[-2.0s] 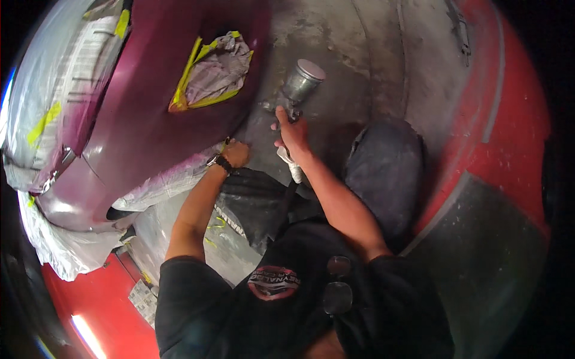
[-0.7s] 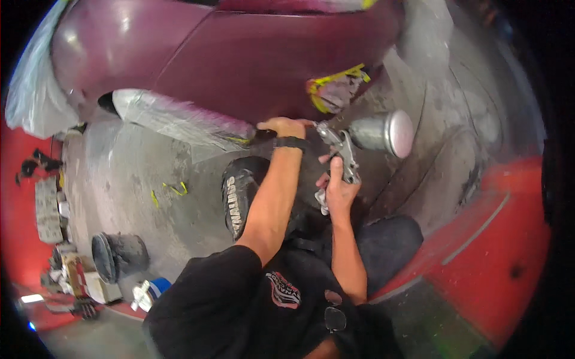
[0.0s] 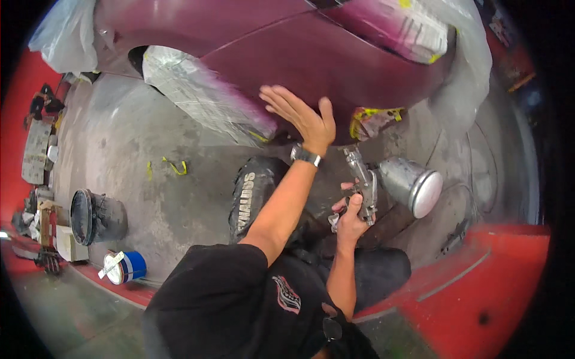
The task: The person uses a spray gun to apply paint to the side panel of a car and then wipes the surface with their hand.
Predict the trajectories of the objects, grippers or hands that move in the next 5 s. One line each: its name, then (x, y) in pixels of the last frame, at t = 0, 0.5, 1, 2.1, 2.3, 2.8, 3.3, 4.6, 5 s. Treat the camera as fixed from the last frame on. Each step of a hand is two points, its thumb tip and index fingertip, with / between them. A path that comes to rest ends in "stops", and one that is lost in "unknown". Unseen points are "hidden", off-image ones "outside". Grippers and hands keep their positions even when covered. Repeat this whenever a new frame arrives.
silver paint spray gun: (377, 180) (369, 175) (369, 176) (435, 175) (434, 171) (434, 174) (431, 176) (444, 192) (446, 190)
left hand: (321, 94)/(269, 88) (285, 58)/(228, 44) (270, 47)/(211, 44) (357, 100)/(393, 70) (319, 87)/(350, 47) (388, 105)/(423, 82) (359, 107)/(395, 109) (402, 108)/(422, 102) (398, 154)/(413, 135)
right hand: (357, 191)/(355, 179) (350, 191)/(346, 181) (349, 189)/(338, 184) (421, 188)/(406, 170) (417, 186)/(403, 175) (422, 187)/(405, 172) (418, 183)/(400, 180) (431, 196)/(414, 190) (436, 196)/(416, 191)

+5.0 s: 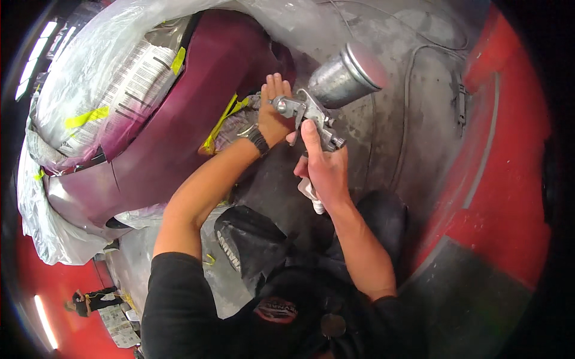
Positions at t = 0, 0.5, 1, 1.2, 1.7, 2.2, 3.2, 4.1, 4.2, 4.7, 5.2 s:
silver paint spray gun: (320, 97) (310, 102) (308, 100) (308, 100) (306, 102) (298, 103) (231, 142) (226, 146) (231, 137) (252, 127) (269, 114)
left hand: (295, 108)/(285, 82) (270, 117)/(262, 87) (264, 114)/(256, 82) (266, 119)/(263, 85) (238, 79)/(226, 43) (241, 72)/(216, 37) (127, 161)/(91, 158) (97, 167)/(77, 188) (78, 164)/(62, 184) (172, 153)/(143, 131) (216, 138)/(204, 100)
right hand: (308, 120)/(296, 135) (301, 123)/(292, 132) (298, 122)/(289, 131) (299, 123)/(290, 132) (296, 124)/(285, 132) (289, 128)/(280, 140) (236, 172)/(239, 164) (231, 177)/(237, 166) (235, 170)/(240, 159) (253, 150)/(251, 151) (265, 140)/(259, 142)

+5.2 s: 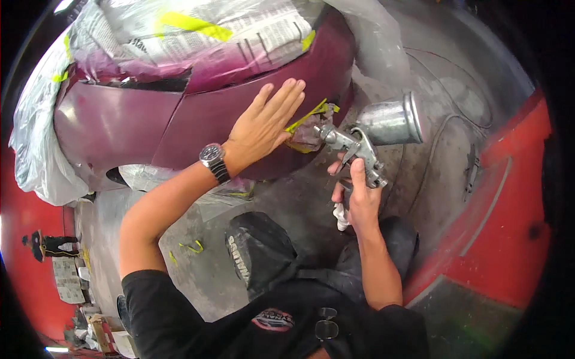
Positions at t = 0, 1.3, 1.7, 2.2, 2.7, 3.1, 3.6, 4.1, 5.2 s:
silver paint spray gun: (367, 136) (388, 140) (386, 140) (392, 142) (397, 142) (390, 138) (368, 72) (330, 89) (287, 110)
left hand: (289, 134)/(301, 93) (297, 137)/(318, 85) (308, 99)/(330, 67) (330, 97)/(339, 57) (332, 87)/(343, 49) (278, 121)/(290, 77) (292, 121)/(299, 78) (253, 136)/(257, 92) (213, 143)/(189, 105)
right hand: (358, 157)/(341, 156) (378, 158)/(360, 156) (378, 158)/(359, 156) (384, 155)/(366, 157) (386, 156)/(368, 157) (382, 153)/(364, 152) (354, 84)/(342, 94) (321, 115)/(308, 120) (276, 140)/(267, 137)

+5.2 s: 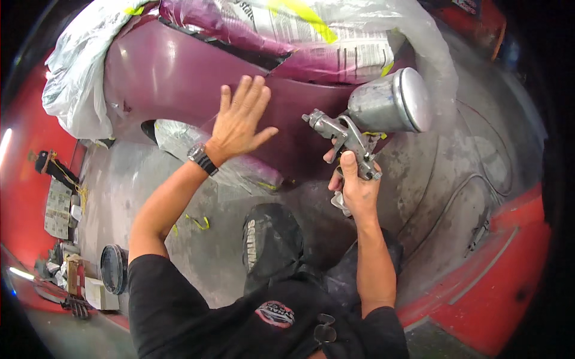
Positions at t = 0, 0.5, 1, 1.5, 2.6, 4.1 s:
silver paint spray gun: (362, 126) (362, 142) (370, 173) (368, 194) (401, 199) (375, 196)
left hand: (274, 128)/(265, 85) (253, 104)/(204, 96) (331, 163)/(292, 166) (328, 200)/(331, 209) (313, 192)/(331, 199) (324, 184)/(338, 190)
right hand: (346, 149)/(334, 142) (346, 167)/(339, 163) (356, 195)/(351, 197) (357, 202)/(349, 209) (394, 196)/(383, 199) (364, 194)/(360, 198)

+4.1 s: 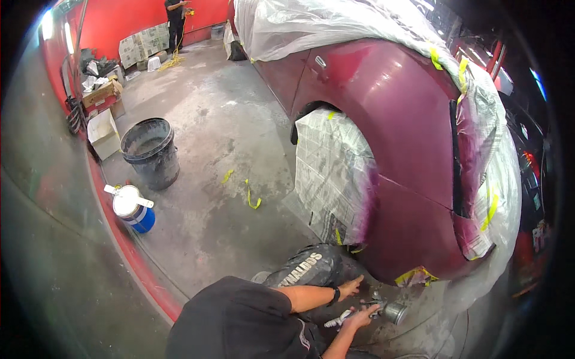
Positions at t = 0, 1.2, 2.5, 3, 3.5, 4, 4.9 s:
silver paint spray gun: (382, 310) (393, 301) (424, 291) (422, 294) (421, 295) stops
left hand: (363, 272)/(359, 283) (355, 267)/(356, 250) (411, 237)/(424, 208) (424, 201)/(424, 163) (432, 193)/(431, 151) (427, 208)/(441, 171) (384, 107)/(353, 94)
right hand: (380, 303)/(370, 302) (377, 299)/(367, 298) (405, 295)/(405, 287) (404, 299)/(402, 291) (404, 301)/(402, 291) (402, 299)/(396, 293) (402, 302)/(396, 296)

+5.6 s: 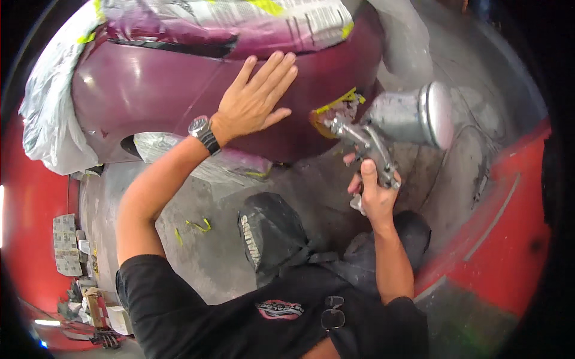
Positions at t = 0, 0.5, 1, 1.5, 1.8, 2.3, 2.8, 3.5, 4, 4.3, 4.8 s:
silver paint spray gun: (379, 132) (419, 126) (425, 136) (377, 145) (380, 150) (387, 150) (398, 145) (389, 131) (392, 131) (393, 132) (388, 151)
left hand: (287, 109)/(293, 66) (349, 89)/(365, 57) (377, 142)/(381, 129) (326, 233)/(323, 226) (308, 174)/(324, 174) (312, 149)/(337, 143) (327, 142)/(348, 131) (308, 151)/(336, 140) (310, 149)/(336, 142) unknown
right hand: (367, 156)/(356, 148) (405, 141)/(388, 143) (411, 142)/(399, 143) (367, 145)/(361, 151) (371, 147)/(366, 152) (375, 151)/(369, 158) (387, 146)/(378, 154) (379, 133)/(370, 141) (383, 133)/(372, 140) (383, 131)/(372, 138) (381, 148)/(373, 154)

